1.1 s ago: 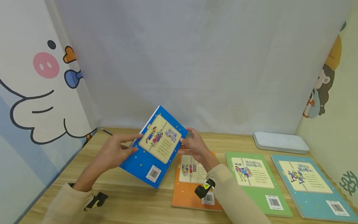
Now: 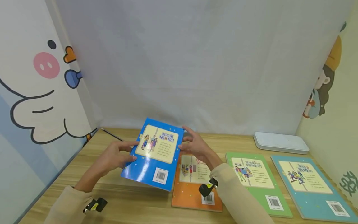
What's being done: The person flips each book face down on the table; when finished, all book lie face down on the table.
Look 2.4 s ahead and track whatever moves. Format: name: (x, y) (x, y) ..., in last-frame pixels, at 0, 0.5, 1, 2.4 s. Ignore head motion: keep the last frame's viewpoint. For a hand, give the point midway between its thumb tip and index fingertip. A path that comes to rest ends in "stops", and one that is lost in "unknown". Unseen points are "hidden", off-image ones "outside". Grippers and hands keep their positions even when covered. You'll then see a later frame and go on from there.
bright blue book: (154, 153) (152, 160) (147, 166) hidden
left hand: (138, 148) (137, 155) (135, 161) unknown
right hand: (179, 134) (175, 139) (170, 145) unknown

